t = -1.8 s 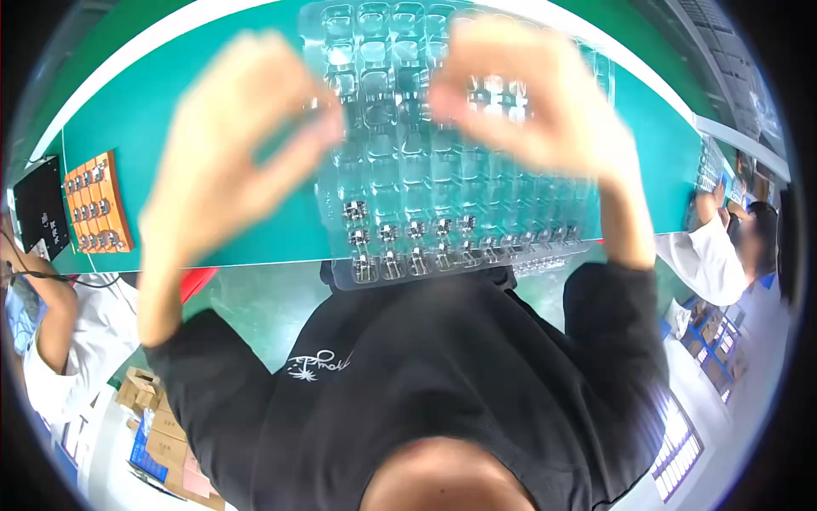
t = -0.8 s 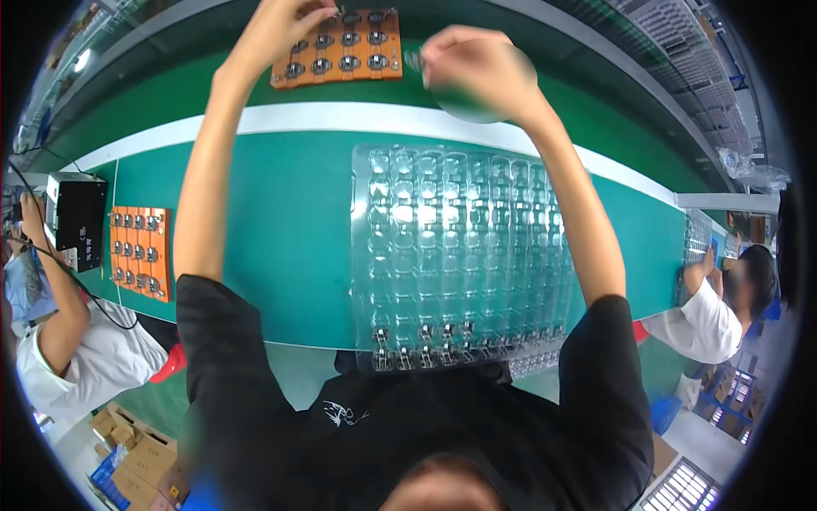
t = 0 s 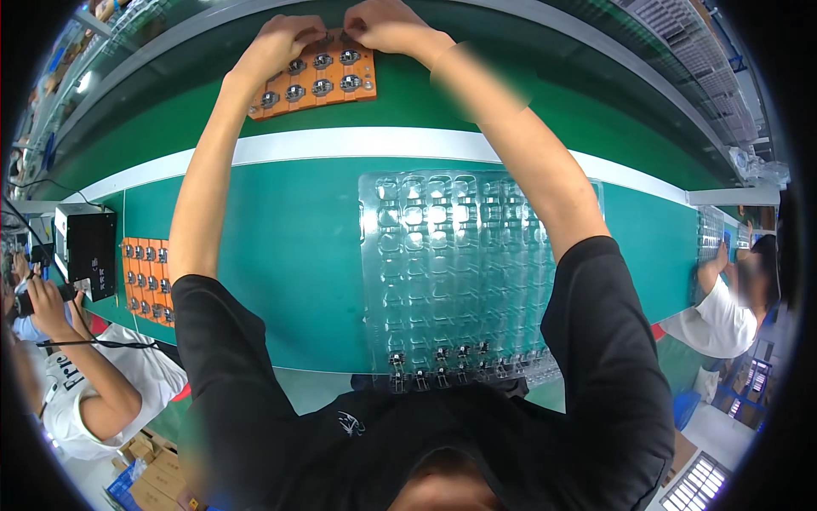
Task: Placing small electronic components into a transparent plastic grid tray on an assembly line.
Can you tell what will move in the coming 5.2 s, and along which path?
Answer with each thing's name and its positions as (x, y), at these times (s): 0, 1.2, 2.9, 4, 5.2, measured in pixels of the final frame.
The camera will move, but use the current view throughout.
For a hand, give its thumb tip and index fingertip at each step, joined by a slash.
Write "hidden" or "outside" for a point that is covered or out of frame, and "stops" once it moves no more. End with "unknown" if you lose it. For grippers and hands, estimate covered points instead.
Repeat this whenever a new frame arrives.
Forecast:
transparent plastic grid tray: (470, 276) (470, 276) (470, 276) (485, 264) (484, 261)
left hand: (318, 32)/(320, 27) (252, 29)/(256, 26) (256, 66)/(259, 58) (367, 147)/(368, 139) (344, 160)/(343, 152)
right hand: (350, 30)/(352, 30) (336, 16)/(341, 13) (604, 149)/(609, 171) (599, 147)/(606, 169) (569, 160)/(574, 166)

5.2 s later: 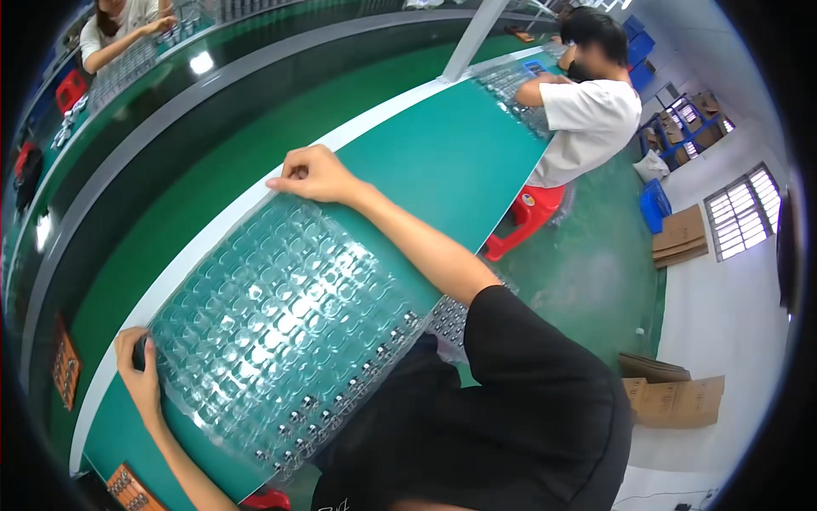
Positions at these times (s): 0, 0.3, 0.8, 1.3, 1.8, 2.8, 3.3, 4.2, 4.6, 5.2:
transparent plastic grid tray: (283, 326) (274, 325) (274, 333) (274, 332) (267, 328) (268, 333) (269, 328) stops
left hand: (147, 342)/(144, 337) (136, 337)/(131, 324) (132, 328)/(132, 316) (131, 333)/(125, 317) (123, 342)/(124, 332) (130, 335)/(132, 327) (141, 345)/(126, 323) (128, 342)/(126, 342) (132, 334)/(132, 336) (129, 335)/(132, 349)
right hand: (271, 188)/(288, 184) (279, 190)/(283, 180) (276, 177)/(281, 170) (284, 166)/(287, 165) (274, 179)/(278, 174) (276, 181)/(282, 179) (283, 194)/(279, 176) (276, 189)/(271, 174) (284, 181)/(281, 171) (283, 171)/(279, 159)

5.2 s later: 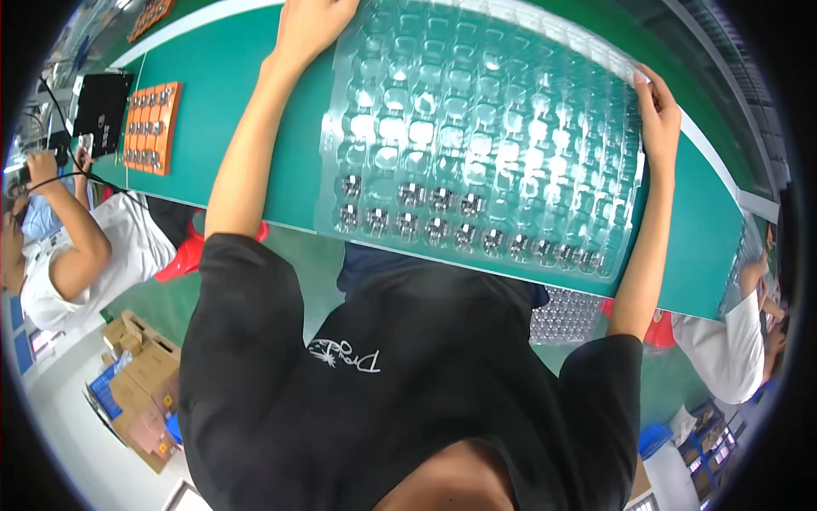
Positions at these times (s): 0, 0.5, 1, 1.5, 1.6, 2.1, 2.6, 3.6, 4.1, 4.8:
transparent plastic grid tray: (492, 134) (491, 147) (489, 147) (488, 150) (489, 152) (485, 146) stops

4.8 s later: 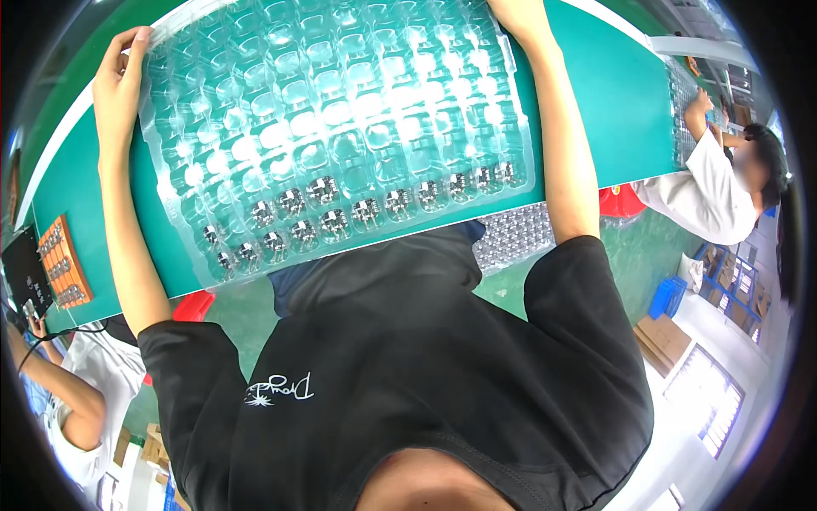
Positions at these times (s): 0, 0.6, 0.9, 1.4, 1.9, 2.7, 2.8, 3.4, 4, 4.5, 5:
left hand: (142, 34)/(145, 27) (141, 36)/(143, 29) (141, 35)/(143, 28) (143, 34)/(146, 26) (146, 31)/(137, 44) (146, 38)/(138, 31) (145, 40)/(140, 34) (149, 38)/(140, 54) (149, 41)/(143, 50) (148, 44)/(140, 61) (160, 35)/(150, 53)

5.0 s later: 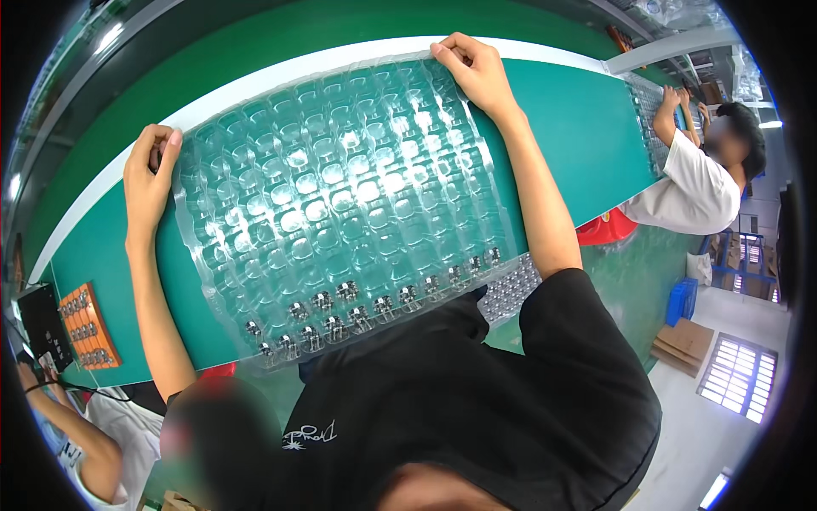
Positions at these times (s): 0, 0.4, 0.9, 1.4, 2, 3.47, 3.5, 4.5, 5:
transparent plastic grid tray: (337, 208) (339, 201) (337, 199) (338, 198) (331, 199) (311, 199) stops
small metal component: (322, 300) (322, 300) (322, 300) (322, 300) (322, 300) (324, 310) (322, 310) (507, 12) (505, 11)
small metal component: (346, 291) (346, 291) (346, 291) (346, 291) (346, 291) (342, 291) (336, 291) (506, 102) (509, 101)
orange component fixture: hidden (627, 64) (627, 64) (627, 64) (627, 64) (627, 64) (627, 64) (627, 64) (614, 47)
left hand: (179, 133)/(170, 149) (180, 127)/(177, 135) (180, 122)/(182, 128) (186, 121)/(185, 128) (172, 129)/(175, 119) (313, 320)/(307, 304) (313, 318)/(306, 304) (516, 11)/(508, 5) (506, 12)/(501, 7)
right hand: (432, 50)/(438, 54) (437, 51)/(442, 52) (437, 50)/(444, 51) (438, 51)/(445, 53) (448, 57)/(452, 47) (361, 306)/(354, 287) (352, 305)/(347, 288) (503, 109)/(509, 110) (505, 109)/(510, 110)

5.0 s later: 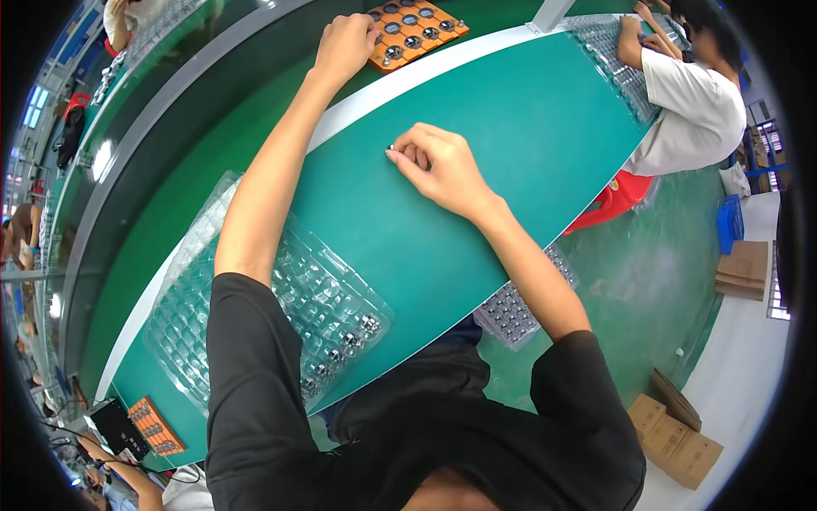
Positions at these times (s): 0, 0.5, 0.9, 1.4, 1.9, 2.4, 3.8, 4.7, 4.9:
small metal component: (389, 149) (396, 20) hidden hidden hidden hidden hidden hidden hidden
small metal component: (218, 438) (218, 438) (218, 438) (218, 438) (218, 438) (218, 438) (241, 100) (276, 81) (267, 83)
small metal component: (268, 399) (268, 399) (268, 399) (268, 399) (268, 399) (268, 399) (375, 31) (346, 47) (296, 49)
orange component fixture: (411, 31) (396, 43) (379, 52) (369, 59) (348, 66) (249, 147) (249, 147) (260, 111) (250, 120)
left hand: (377, 32)/(371, 29) (363, 34)/(359, 31) (339, 40)/(333, 44) (337, 51)/(334, 54) (324, 53)/(319, 52) (214, 385)/(210, 378) (257, 86)/(255, 77) (284, 73)/(280, 69) (277, 79)/(272, 73)
right hand: (394, 157)/(401, 154) (394, 12)/(399, 12) (367, 28)/(368, 24) (357, 38)/(354, 35) (336, 45)/(339, 41) (278, 345)/(271, 330) (369, 24)/(370, 24) (351, 39)/(353, 37) (306, 46)/(309, 41)

